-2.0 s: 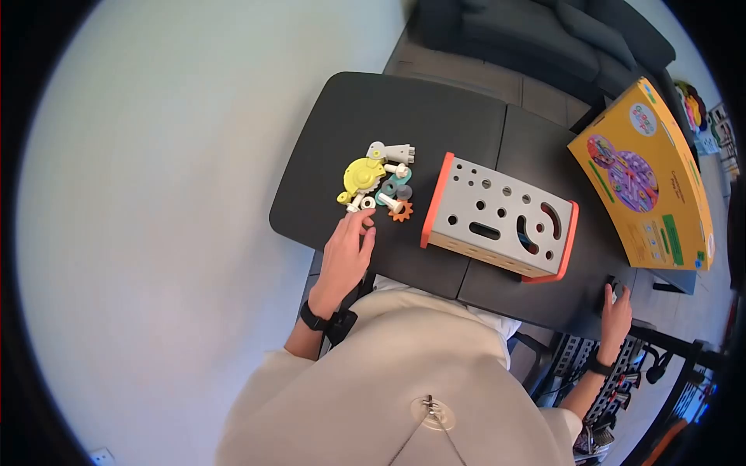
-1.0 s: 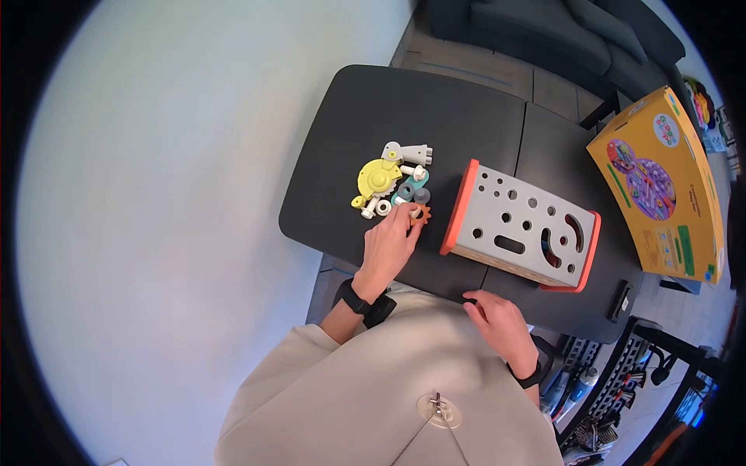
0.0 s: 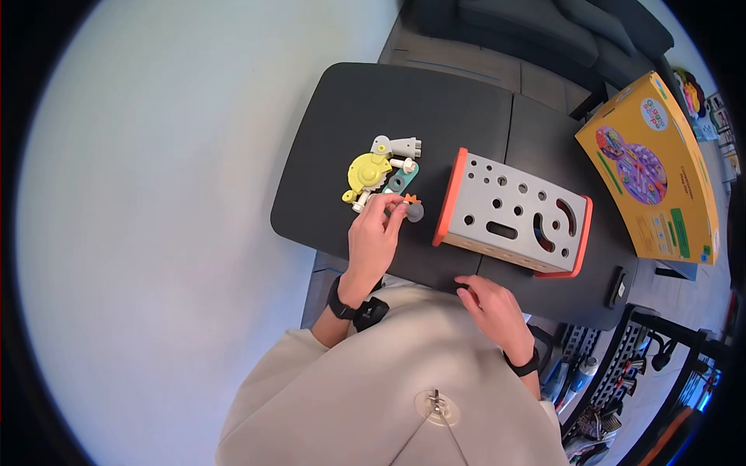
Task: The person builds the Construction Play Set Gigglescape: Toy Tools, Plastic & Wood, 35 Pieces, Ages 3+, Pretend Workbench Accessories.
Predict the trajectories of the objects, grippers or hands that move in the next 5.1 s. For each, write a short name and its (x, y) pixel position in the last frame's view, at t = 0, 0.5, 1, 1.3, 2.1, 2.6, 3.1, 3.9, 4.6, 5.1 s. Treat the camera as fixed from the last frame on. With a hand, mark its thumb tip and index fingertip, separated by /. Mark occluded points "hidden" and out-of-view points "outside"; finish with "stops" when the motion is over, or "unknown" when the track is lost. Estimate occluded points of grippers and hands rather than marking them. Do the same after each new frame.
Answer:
wooden toy toolbox with orange ends: (513, 213) (513, 213) (513, 213) (513, 213) (513, 213) (513, 213) (513, 213) (512, 212) (509, 223) (501, 223)
gray toy bolt: (414, 212) (460, 272) (501, 285) (510, 282) (518, 271) (520, 265) (523, 263) (523, 263) (546, 256) (533, 254)
gray toy nut: (395, 184) (395, 184) (395, 184) (395, 184) (395, 184) hidden hidden hidden (461, 243) (479, 248)
left hand: (402, 205)/(397, 195) (448, 253)/(455, 250) (501, 276)/(511, 262) (506, 279)/(518, 257) (437, 242)/(441, 242) (396, 186)/(393, 177) (401, 186)/(391, 175) (398, 176)/(391, 171) (459, 245)/(464, 240) (477, 253)/(483, 243)
right hand: (463, 290)/(462, 280) (462, 297)/(469, 270) (485, 295)/(493, 283) (501, 290)/(502, 279) (512, 281)/(512, 268) (518, 267)/(514, 265) (532, 275)/(556, 252) (523, 265)/(547, 249) (563, 255)/(533, 254) (553, 253)/(540, 252)

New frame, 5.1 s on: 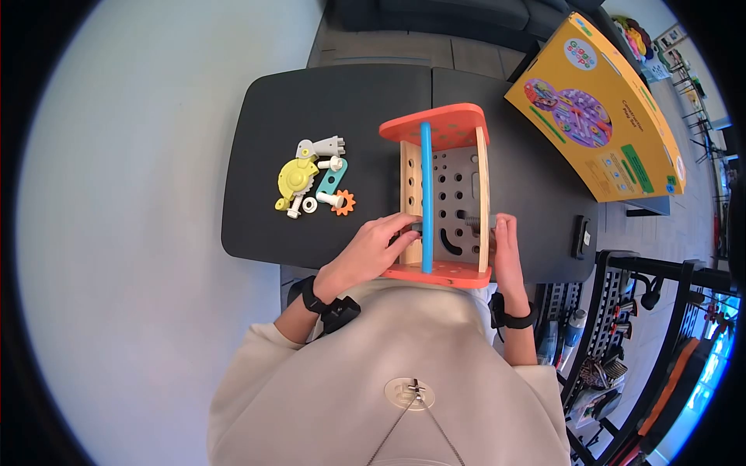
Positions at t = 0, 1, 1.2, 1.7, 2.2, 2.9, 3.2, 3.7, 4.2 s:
gray toy nut: (415, 227) hidden hidden (457, 222) (461, 221) stops
left hand: (413, 232)/(420, 222) (429, 209)/(442, 206) (433, 206)/(442, 203) (442, 216)/(451, 201) (452, 219)/(450, 203) (465, 222)/(451, 213) (460, 220)/(448, 209) (457, 222)/(454, 207) (457, 225)/(454, 208)
right hand: (500, 216)/(487, 218) (488, 219)/(480, 224) (489, 220)/(482, 224) (490, 219)/(482, 224) (491, 219)/(483, 224) (491, 219)/(483, 224) (491, 220)/(483, 224) (490, 221)/(483, 226) (488, 226)/(486, 218)

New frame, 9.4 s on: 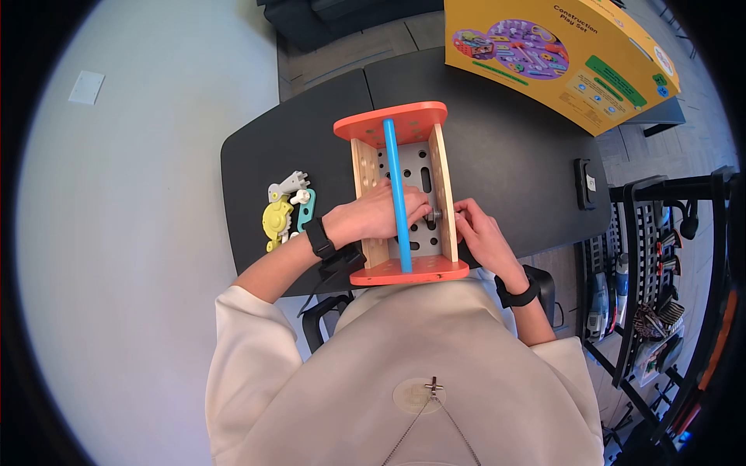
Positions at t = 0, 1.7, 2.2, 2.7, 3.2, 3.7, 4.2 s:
left hand: (425, 215)/(418, 201) (433, 215)/(423, 203) (436, 210)/(425, 204) (436, 211)/(427, 206) (439, 218)/(428, 209) (421, 217)/(418, 200) (403, 194)/(398, 172)

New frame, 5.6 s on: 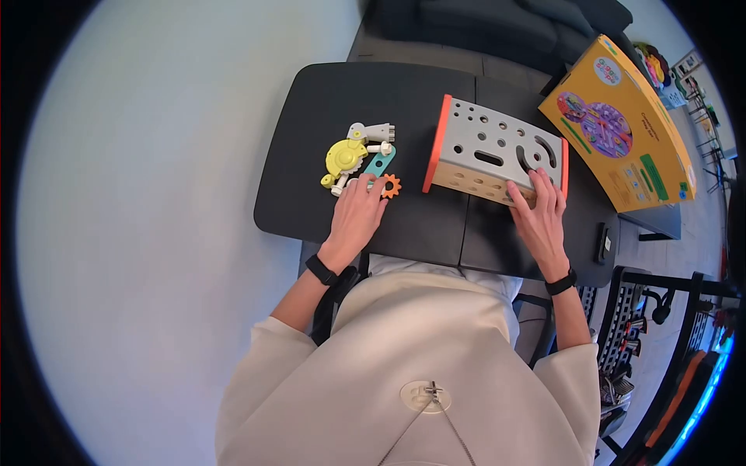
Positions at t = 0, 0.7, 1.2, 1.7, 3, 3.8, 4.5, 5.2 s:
white toy bolt: (373, 185) (436, 232) (442, 232) (449, 229) (473, 209) (476, 197) (478, 194) (480, 190)
orange toy gear: (389, 185) (389, 185) (391, 185) (404, 199) (476, 220) (474, 204) (476, 190) (479, 183)
left hand: (382, 195)/(383, 177) (430, 245)/(438, 225) (386, 199)/(387, 170) (403, 209)/(400, 180) (460, 227)/(472, 205) (476, 208)/(486, 155) (473, 194)/(478, 158) (475, 186)/(476, 156)
right hand: (519, 206)/(508, 180) (439, 241)/(439, 226) (450, 239)/(447, 232) (455, 236)/(453, 229) (464, 222)/(469, 217) (470, 213)/(475, 200) (478, 198)/(473, 195) (479, 197)/(479, 200)

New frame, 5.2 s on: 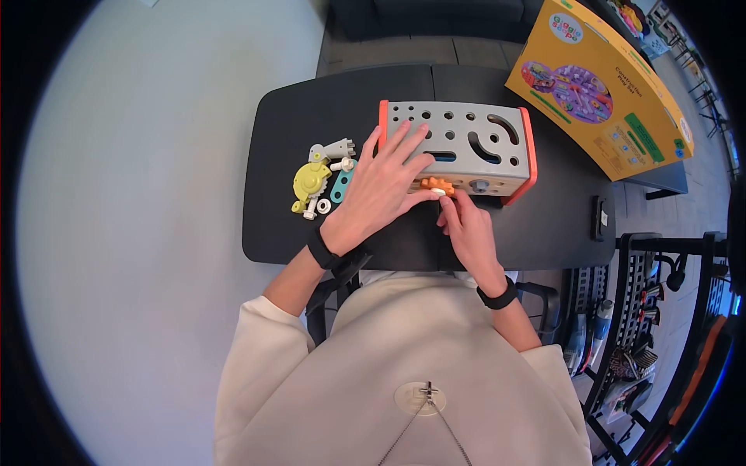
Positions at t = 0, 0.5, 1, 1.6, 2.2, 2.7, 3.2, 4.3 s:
wooden toy toolbox with orange ends: (458, 149) (456, 146) (454, 147) (453, 147) (451, 149) (452, 149) (458, 142) (450, 201)
white toy bolt: (311, 209) (311, 208) (312, 207) (320, 221) (362, 155) (377, 128) (387, 126) (380, 207)
left hand: (431, 191)/(425, 159) (347, 174)/(349, 156) (310, 221)/(305, 206) (322, 222)/(314, 214) (341, 159)/(352, 150) (357, 130)/(368, 128) (376, 121)/(387, 112) (360, 194)/(384, 212)
right hand: (441, 199)/(444, 201) (481, 206)/(491, 175) (475, 211)/(480, 181) (476, 211)/(478, 184) (469, 215)/(469, 189) (476, 212)/(482, 177) (478, 184)/(477, 157) (457, 168)/(455, 158)

